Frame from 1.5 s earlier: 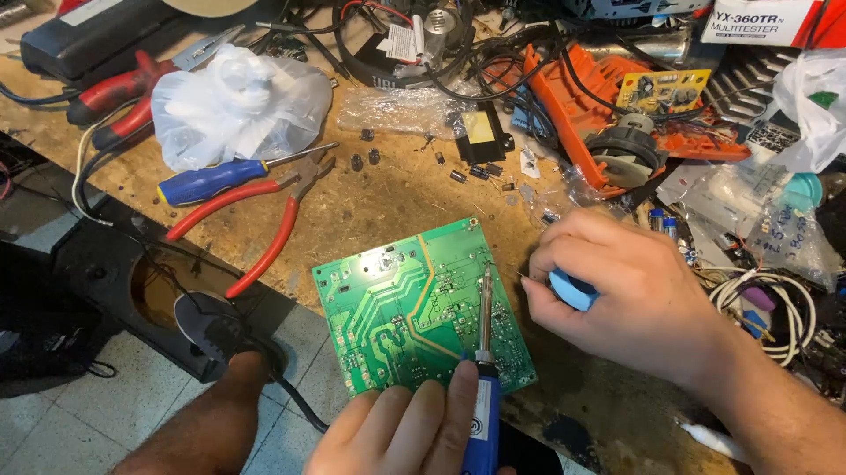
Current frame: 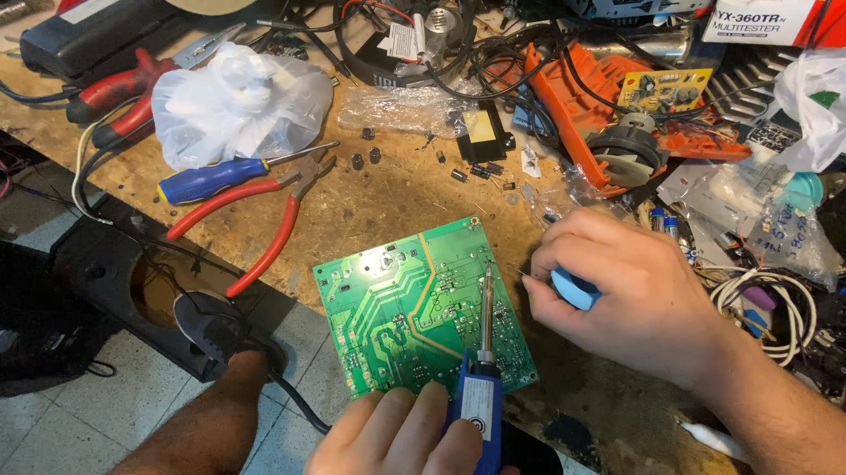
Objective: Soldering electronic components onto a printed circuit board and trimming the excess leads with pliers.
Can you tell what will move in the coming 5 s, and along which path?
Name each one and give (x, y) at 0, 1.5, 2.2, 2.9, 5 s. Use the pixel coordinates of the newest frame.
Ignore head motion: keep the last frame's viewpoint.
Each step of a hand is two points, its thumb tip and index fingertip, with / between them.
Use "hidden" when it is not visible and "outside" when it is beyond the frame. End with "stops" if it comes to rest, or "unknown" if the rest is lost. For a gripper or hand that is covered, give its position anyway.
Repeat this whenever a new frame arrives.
blue soldering iron: (481, 387) (482, 384) (463, 383) (466, 385) hidden
left hand: (520, 465)/(464, 429) (520, 461)/(457, 432) (508, 464)/(438, 440) (503, 471)/(445, 425) unknown

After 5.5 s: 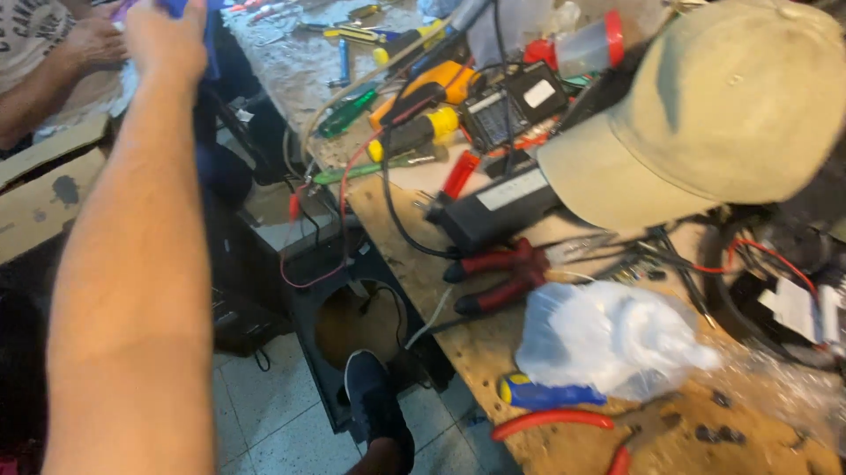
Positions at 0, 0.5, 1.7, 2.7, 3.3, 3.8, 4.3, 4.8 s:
blue soldering iron: (194, 26) (207, 148) hidden hidden hidden hidden hidden hidden
red-handled cutting pliers: (605, 435) (605, 435) outside outside outside outside outside outside
left hand: outside/(183, 13) outside outside outside outside outside outside outside

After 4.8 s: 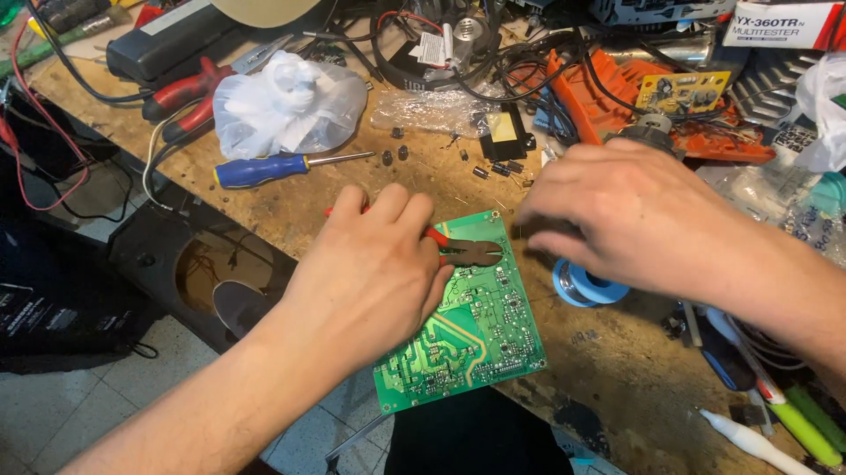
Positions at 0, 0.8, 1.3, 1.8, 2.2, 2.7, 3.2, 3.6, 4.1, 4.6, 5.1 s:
red-handled cutting pliers: (448, 251) (461, 253) (463, 253) (388, 187) (216, 242) (248, 286) (308, 474) outside outside stops
small metal component with clip: hidden hidden hidden hidden hidden hidden hidden (329, 432) (349, 440) stops
left hand: (457, 271)/(404, 274) (468, 275)/(421, 268) (465, 267)/(414, 266) (402, 213)/(353, 224) (220, 268)/(262, 285) (251, 324)/(283, 330) outside outside outside outside outside
right hand: (529, 254)/(519, 222) (512, 260)/(509, 244) (500, 244)/(515, 243) (551, 241)/(542, 242) (450, 193)/(455, 168) (402, 180)/(395, 166) unknown

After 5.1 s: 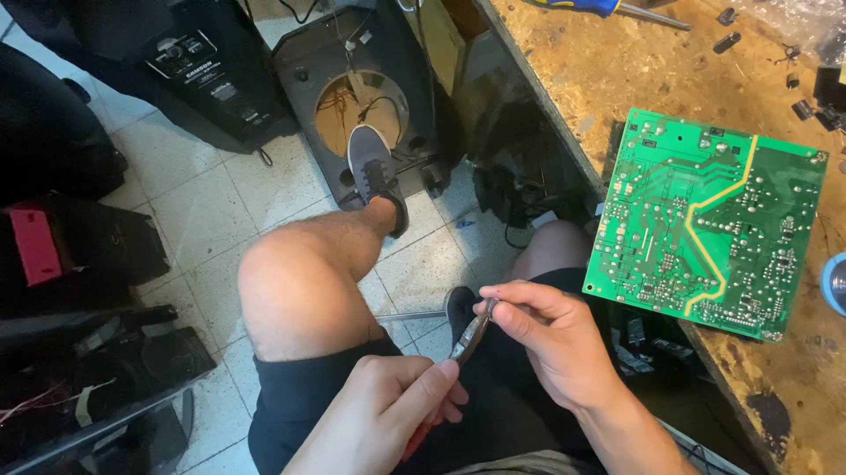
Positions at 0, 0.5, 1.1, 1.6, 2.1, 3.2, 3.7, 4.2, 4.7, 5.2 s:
red-handled cutting pliers: (459, 354) (459, 352) (461, 359) (452, 363) (449, 358) (437, 349) (447, 341) (447, 345) (447, 349) (451, 373)
small metal component with clip: (489, 307) (491, 310) (493, 308) (479, 312) (480, 310) (504, 305) (507, 314) (504, 320) (505, 336) (512, 354)
left hand: (455, 360)/(467, 409) (459, 354)/(448, 425) (463, 357)/(452, 367) (491, 388)/(454, 404) (477, 364)/(453, 388) (462, 369)/(433, 363) (469, 361)/(422, 365) (460, 359)/(418, 366) (446, 358)/(410, 369) (473, 400)/(418, 408)
right hand: (498, 314)/(487, 294) (502, 315)/(494, 299) (498, 313)/(488, 299) (482, 315)/(473, 306) (483, 313)/(473, 304) (512, 302)/(497, 294) (516, 307)/(499, 302) (512, 314)/(492, 312) (508, 312)/(511, 344) (517, 318)/(514, 361)

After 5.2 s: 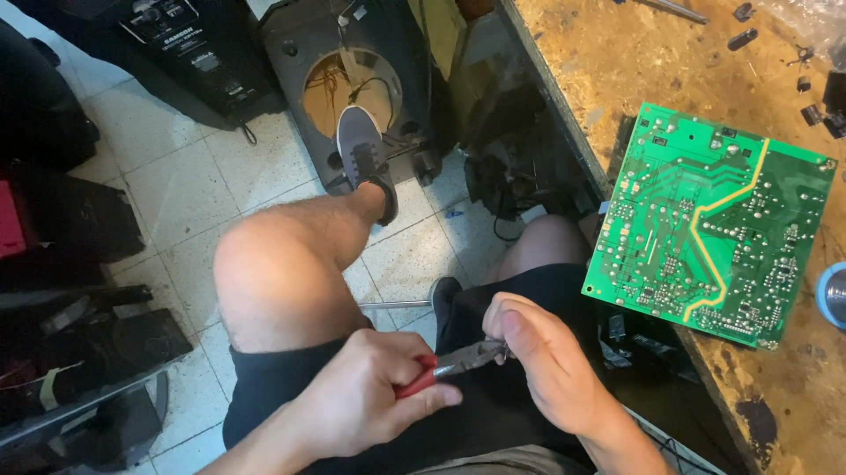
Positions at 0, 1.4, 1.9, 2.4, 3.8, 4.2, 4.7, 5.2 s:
red-handled cutting pliers: (438, 368) (447, 371) (456, 404) (444, 363) (435, 373) (438, 370) (435, 349) (438, 371)
small metal component with clip: (502, 351) (513, 349) (516, 363) (508, 345) (493, 332) (498, 337) (498, 324) (492, 332)
left hand: (460, 396)/(402, 403) (466, 396)/(419, 401) (475, 428)/(453, 460) (468, 386)/(425, 389) (459, 401)/(405, 428) (456, 398)/(426, 435) (450, 373)/(409, 393) (460, 392)/(419, 411)
right hand: (511, 314)/(504, 357) (522, 323)/(509, 350) (537, 340)/(515, 365) (519, 321)/(527, 360) (498, 314)/(518, 355) (506, 313)/(522, 350) (514, 301)/(525, 348) (505, 316)/(518, 357)

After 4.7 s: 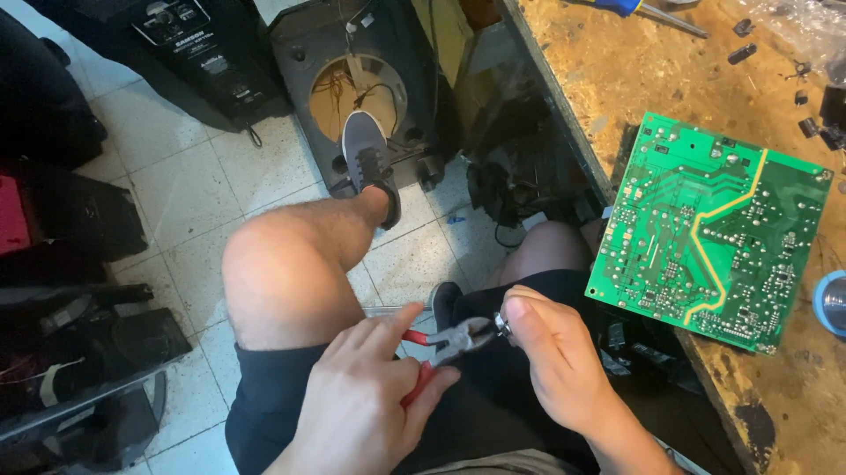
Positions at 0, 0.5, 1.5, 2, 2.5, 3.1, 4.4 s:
red-handled cutting pliers: (439, 348) (442, 370) (433, 358) (421, 364) (433, 343) stops
small metal component with clip: (502, 325) (497, 331) (483, 318) (486, 329) (493, 316) (486, 309) (484, 298)
left hand: (454, 372)/(413, 391) (464, 391)/(423, 409) (452, 377)/(408, 399) (443, 373)/(416, 430) (451, 365)/(410, 376) (451, 368)/(408, 388) (460, 360)/(427, 411)
right hand: (518, 302)/(528, 349) (510, 316)/(521, 357) (489, 298)/(509, 341) (493, 306)/(496, 348) (499, 296)/(509, 339) (495, 295)/(525, 335) (477, 312)/(475, 323)

